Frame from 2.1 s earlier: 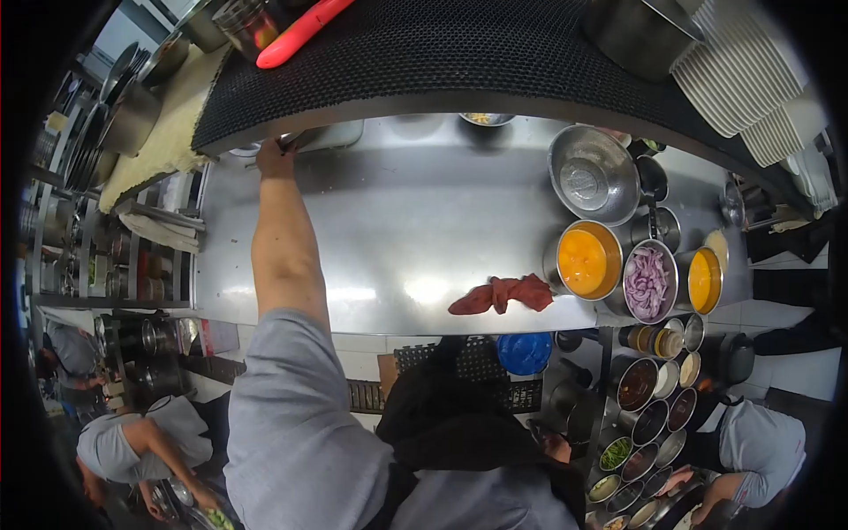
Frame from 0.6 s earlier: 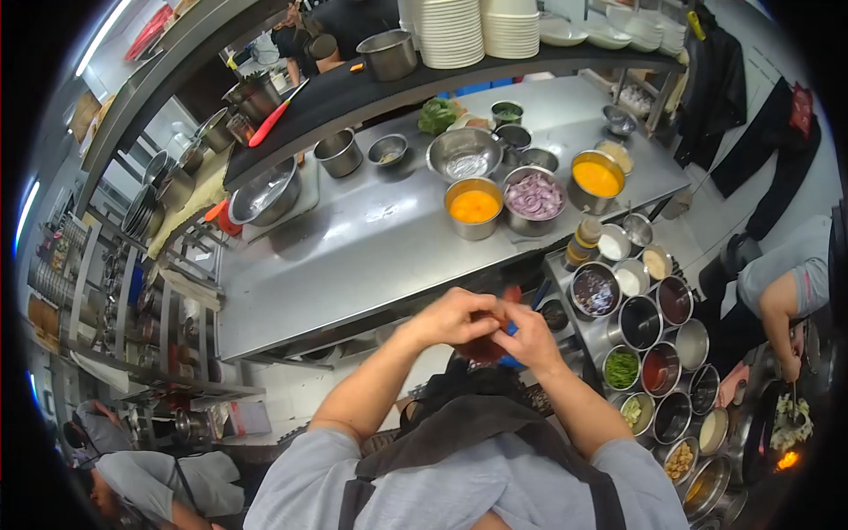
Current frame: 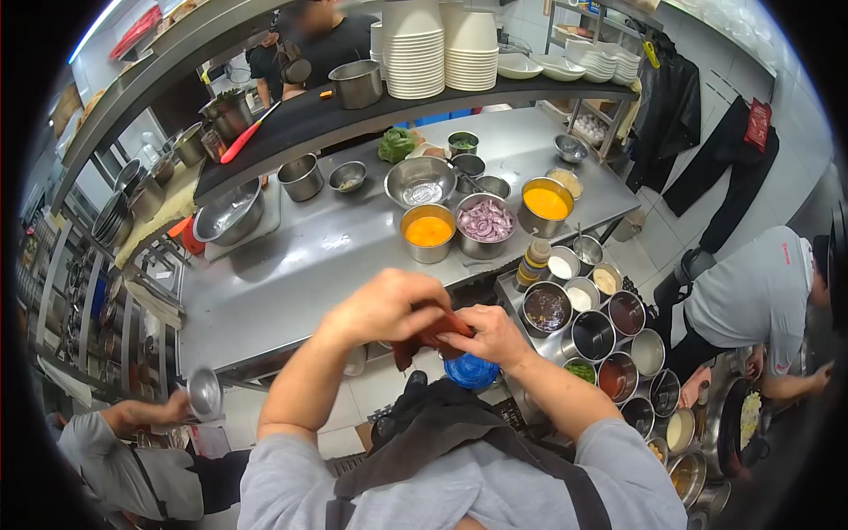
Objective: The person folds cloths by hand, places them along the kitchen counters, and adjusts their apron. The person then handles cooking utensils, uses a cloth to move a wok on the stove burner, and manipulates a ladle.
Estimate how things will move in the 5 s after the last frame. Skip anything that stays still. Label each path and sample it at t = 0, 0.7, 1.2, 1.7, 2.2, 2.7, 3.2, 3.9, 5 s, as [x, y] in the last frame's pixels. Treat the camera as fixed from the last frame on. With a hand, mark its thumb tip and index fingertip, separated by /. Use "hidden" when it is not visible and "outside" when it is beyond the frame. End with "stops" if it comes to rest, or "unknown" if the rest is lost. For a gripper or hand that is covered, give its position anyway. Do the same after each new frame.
red cloth: [431, 334] [463, 246] [434, 372] [399, 358] [481, 335] [369, 383] [418, 361] [476, 362] [378, 227]
left hand: [436, 318]/[442, 311] [367, 248]/[362, 237] [368, 389]/[371, 387] [364, 335]/[364, 333] [442, 309]/[442, 304] [313, 348]/[307, 344] [407, 362]/[404, 357] [473, 363]/[478, 350] [269, 241]/[270, 235]
right hand: [449, 343]/[453, 328] [531, 209]/[531, 203] [489, 376]/[486, 373] [425, 361]/[433, 360] [482, 345]/[491, 349] [423, 363]/[426, 362] [434, 369]/[428, 336] [482, 327]/[490, 322] [446, 191]/[454, 186]

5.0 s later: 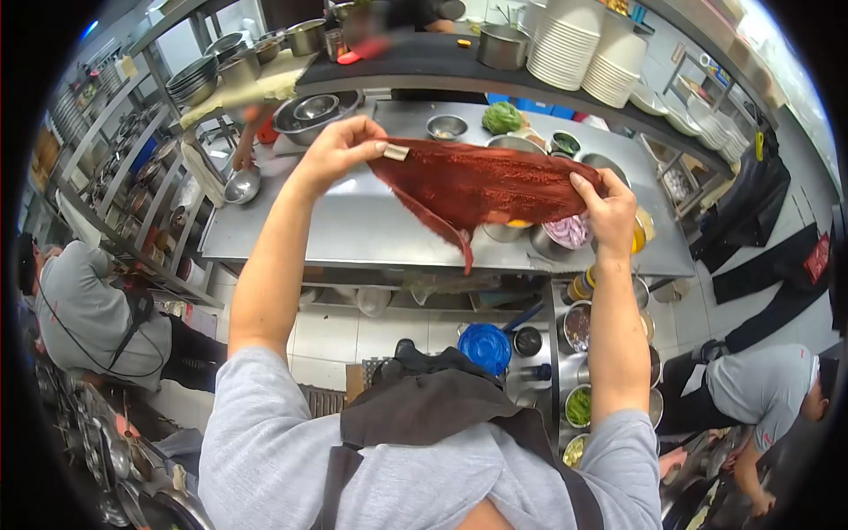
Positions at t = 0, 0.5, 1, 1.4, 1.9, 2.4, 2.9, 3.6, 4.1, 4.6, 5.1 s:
red cloth: [477, 184] [375, 239] [379, 197] [378, 171] [390, 113] [394, 224] [400, 219] stops
left hand: [385, 147]/[386, 142] [415, 181]/[425, 170] [369, 204]/[376, 191] [322, 182]/[323, 176] [324, 120]/[328, 114] [345, 260]/[347, 258] [358, 219]/[356, 220] [354, 220]/[353, 217] [355, 216]/[353, 215] [357, 220]/[354, 213] [352, 237]/[348, 237]
right hand: [574, 179]/[580, 177] [400, 196]/[409, 180] [373, 160]/[372, 158] [442, 115]/[441, 110] [464, 117]/[464, 117] [444, 269]/[445, 265] [445, 229]/[451, 230] [444, 231]/[450, 229] [440, 222]/[448, 225] [447, 224]/[452, 223] [444, 245]/[446, 253]

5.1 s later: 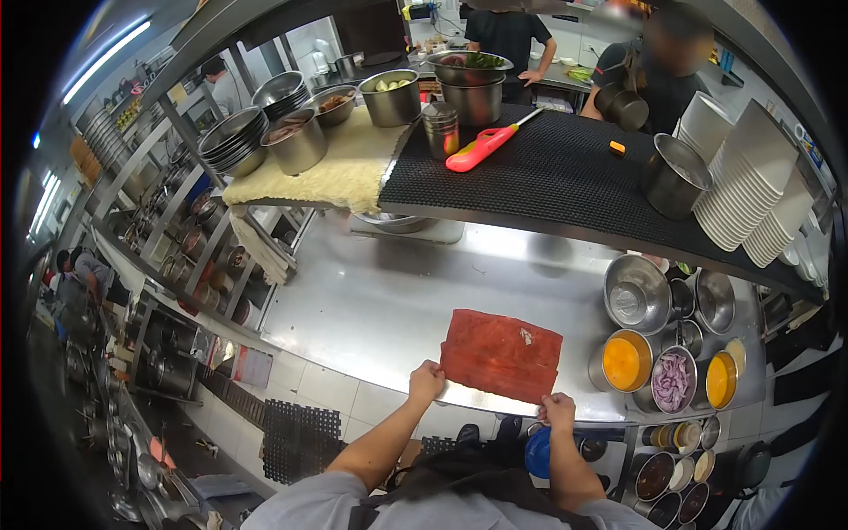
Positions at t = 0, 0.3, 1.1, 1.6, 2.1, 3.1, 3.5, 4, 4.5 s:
red cloth: [501, 356] [503, 359] [501, 360] [499, 359] [505, 360] [510, 374] [504, 381] [500, 382] [521, 381]
left hand: [442, 372]/[436, 368] [440, 384]/[438, 382] [445, 381]/[438, 382] [468, 393]/[468, 373] [459, 358]/[460, 350] [446, 350]/[447, 343] [438, 383]/[444, 377] [447, 371]/[445, 362] [510, 325]/[517, 313]
right hand: [544, 395]/[544, 402] [559, 396]/[560, 402] [529, 401]/[534, 389] [526, 404]/[528, 392] [556, 368]/[558, 359] [566, 371]/[565, 366] [559, 407]/[558, 399] [555, 378]/[559, 370] [542, 435]/[548, 425]

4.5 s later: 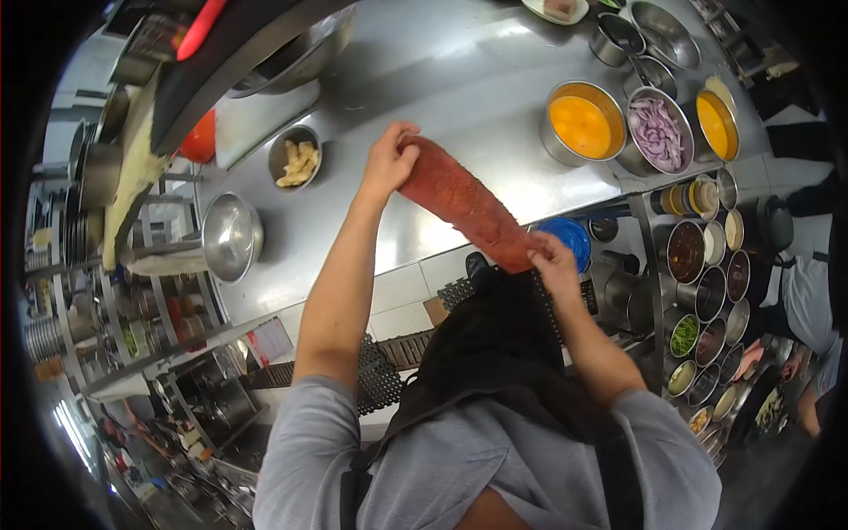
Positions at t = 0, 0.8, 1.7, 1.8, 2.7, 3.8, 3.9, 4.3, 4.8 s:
red cloth: [464, 201] [481, 216] [543, 276] [571, 267] [530, 260] [395, 269] [420, 262] [455, 293] [436, 293]
left hand: [408, 144]/[409, 127] [482, 129]/[467, 138] [534, 194]/[519, 201] [545, 192]/[532, 202] [532, 275]/[543, 237] [395, 274]/[400, 246] [407, 260]/[413, 235] [454, 279]/[474, 269] [420, 284]/[439, 271]
right hand: [529, 251]/[530, 236] [506, 258]/[506, 265] [572, 325]/[573, 324] [610, 328]/[614, 327] [546, 284]/[530, 271] [409, 223]/[389, 205] [460, 256]/[443, 234] [477, 301]/[486, 275] [463, 313]/[470, 290]

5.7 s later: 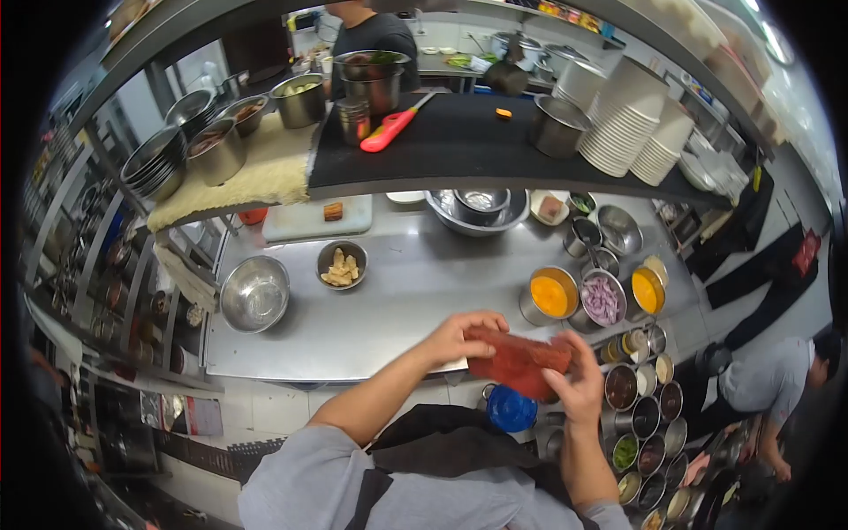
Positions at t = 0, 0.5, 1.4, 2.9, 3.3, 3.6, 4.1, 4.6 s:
red cloth: [517, 360] [543, 361] [633, 435] outside outside outside outside outside
left hand: [494, 347]/[501, 331] [533, 336]/[536, 318] [627, 418]/[634, 406] outside outside outside outside outside
right hand: [549, 366]/[565, 336] [549, 400]/[558, 376] [653, 449]/[650, 443] outside outside outside outside outside

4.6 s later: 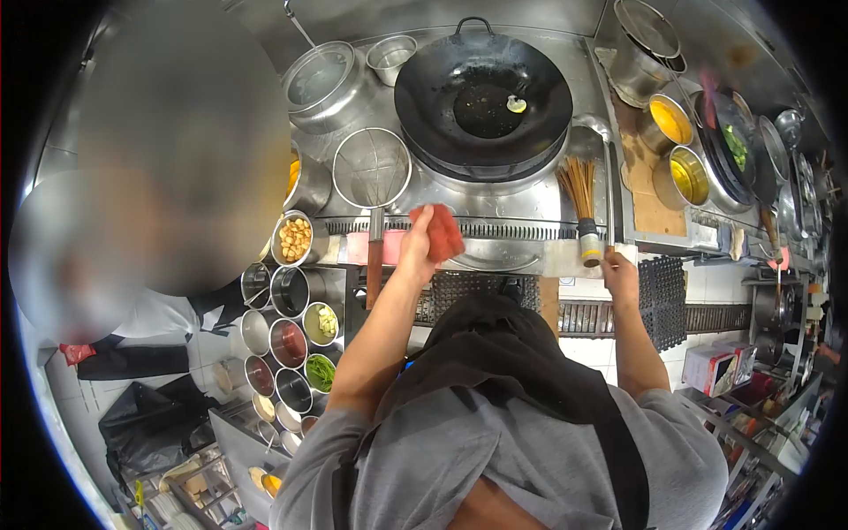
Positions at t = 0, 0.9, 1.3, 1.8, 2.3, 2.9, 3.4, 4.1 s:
red cloth: [441, 232] [464, 206] [519, 202] [525, 229] [516, 206] [480, 176] [481, 180] [467, 175]
long steel ladle with wooden handle: [610, 175] [615, 173] [613, 163] [613, 163] [613, 163] [613, 163] [618, 172] [608, 151]
left hand: [431, 209]/[442, 215] [449, 191]/[464, 184] [509, 192]/[495, 171] [504, 224]/[493, 208] [493, 187]/[501, 174] [464, 155]/[470, 158] [488, 172]/[478, 161] [470, 167]/[468, 158]
right hand: [603, 261]/[606, 258] [612, 255]/[618, 236] [519, 214]/[520, 201] [555, 248]/[552, 231] [518, 211]/[517, 198] [592, 218]/[588, 211] [611, 251]/[619, 231] [659, 248]/[664, 215]

